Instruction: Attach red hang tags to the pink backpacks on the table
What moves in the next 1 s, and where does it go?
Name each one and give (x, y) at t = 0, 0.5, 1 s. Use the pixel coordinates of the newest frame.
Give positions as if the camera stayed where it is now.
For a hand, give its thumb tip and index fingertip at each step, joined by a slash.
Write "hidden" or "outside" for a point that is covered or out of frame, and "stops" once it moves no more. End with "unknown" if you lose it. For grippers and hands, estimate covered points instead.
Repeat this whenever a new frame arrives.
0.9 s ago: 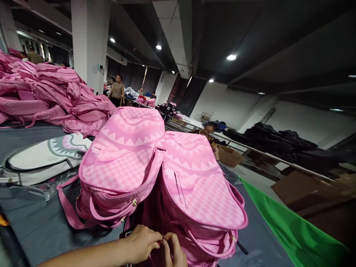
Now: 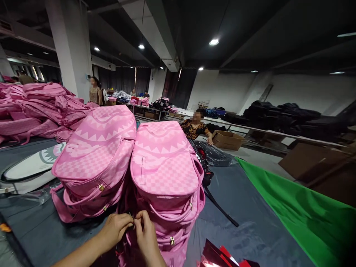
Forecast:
left hand: (132, 221)/(135, 225) outside outside
right hand: (138, 216)/(137, 219) outside outside

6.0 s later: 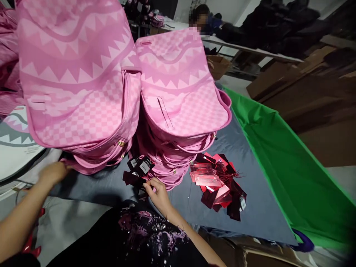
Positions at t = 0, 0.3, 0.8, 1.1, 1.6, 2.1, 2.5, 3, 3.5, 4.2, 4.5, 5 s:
red hang tag with barcode label: (142, 193) (141, 198) (145, 168) (144, 167) (150, 174) (150, 164) (153, 174) (153, 174) (154, 174) (150, 175) (149, 177) (148, 179)
left hand: (93, 168)/(88, 170) (144, 180)/(145, 178) (149, 148)/(154, 147) (160, 147)/(164, 148) (153, 161)/(157, 148) (155, 153)/(160, 153) (163, 153)/(170, 154) (158, 149)/(163, 152) (159, 150)/(163, 153) (158, 155)/(161, 156) (159, 156)/(159, 158) (162, 159)/(163, 159)
right hand: (145, 184)/(145, 190) (142, 182)/(142, 189) (167, 154)/(164, 143) (170, 152)/(167, 148) (179, 148)/(179, 147) (174, 148)/(169, 148) (171, 150)/(169, 154) (167, 152)/(162, 152) (165, 151)/(162, 152) (164, 155)/(163, 157) stops

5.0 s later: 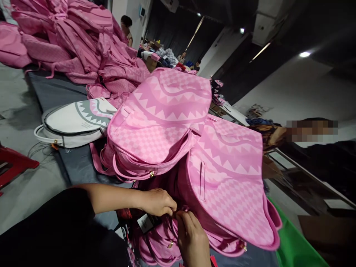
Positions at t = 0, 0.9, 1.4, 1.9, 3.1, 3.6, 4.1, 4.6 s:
red hang tag with barcode label: (146, 222) (154, 223) (153, 219) (152, 218) (154, 221) (151, 226) (155, 225) (155, 224)
left hand: (171, 214)/(172, 215) (172, 208)/(170, 211) (178, 207)/(175, 213) (175, 209)/(175, 212) (184, 212)/(181, 207) (175, 209)/(172, 214) (168, 203)/(170, 210) (169, 203)/(170, 207)
right hand: (179, 217)/(175, 215) (181, 218)/(177, 218) (186, 214)/(182, 216) (181, 214)/(178, 213) (182, 214)/(179, 217) (185, 218)/(179, 219) (181, 219)/(177, 217) (179, 214)/(177, 215)

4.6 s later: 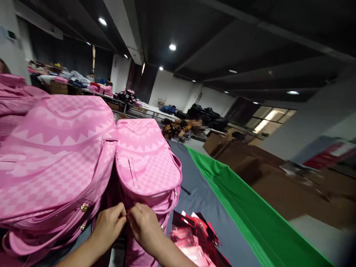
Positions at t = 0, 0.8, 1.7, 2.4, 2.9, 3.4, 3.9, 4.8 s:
red hang tag with barcode label: (117, 254) (115, 253) (116, 252) (116, 254) (118, 247) (116, 232) stops
left hand: (121, 219)/(123, 222) (129, 222)/(129, 219) (130, 224)/(129, 220) (132, 227)/(135, 223) (134, 236)/(141, 226) outside/(169, 262) outside (223, 261)/(216, 249)
right hand: (132, 220)/(130, 223) (132, 218)/(132, 217) (137, 221)/(135, 223) (140, 223)/(138, 225) (179, 240)/(175, 231) (213, 260)/(212, 262) (213, 264)/(212, 263) outside

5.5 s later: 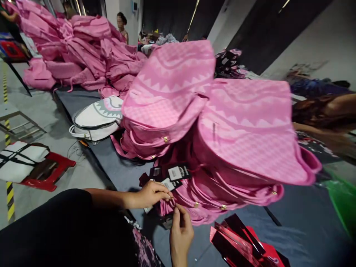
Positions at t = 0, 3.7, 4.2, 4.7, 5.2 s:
bunch of red hang tags: (245, 245) hidden (106, 153) (103, 116) (115, 122)
white shark-mouth backpack: (99, 117) (95, 116) (92, 109) (89, 103) (89, 103)
left hand: (171, 198)/(173, 202) (109, 129)/(109, 131) unknown

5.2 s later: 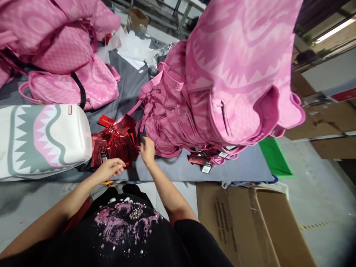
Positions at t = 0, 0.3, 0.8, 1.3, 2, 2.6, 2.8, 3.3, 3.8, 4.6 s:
red hang tag with barcode label: hidden (133, 167) (135, 163) (146, 154) (144, 154) (151, 152) (148, 152) (148, 153) (146, 154) (144, 153)
left hand: (124, 166)/(125, 167) (147, 148)/(150, 148) (147, 145)/(149, 145) (161, 147)/(158, 147) (150, 146)/(148, 149) (155, 142)/(153, 143) (150, 143)/(151, 144) unknown
right hand: (141, 143)/(141, 137) (161, 148)/(159, 146) (154, 146)/(151, 143) (158, 141)/(156, 141) (155, 145)/(150, 143) (156, 145)/(153, 145) (154, 146)/(153, 146) (153, 149)/(155, 148) (156, 145)/(154, 146) (157, 146)/(158, 145)

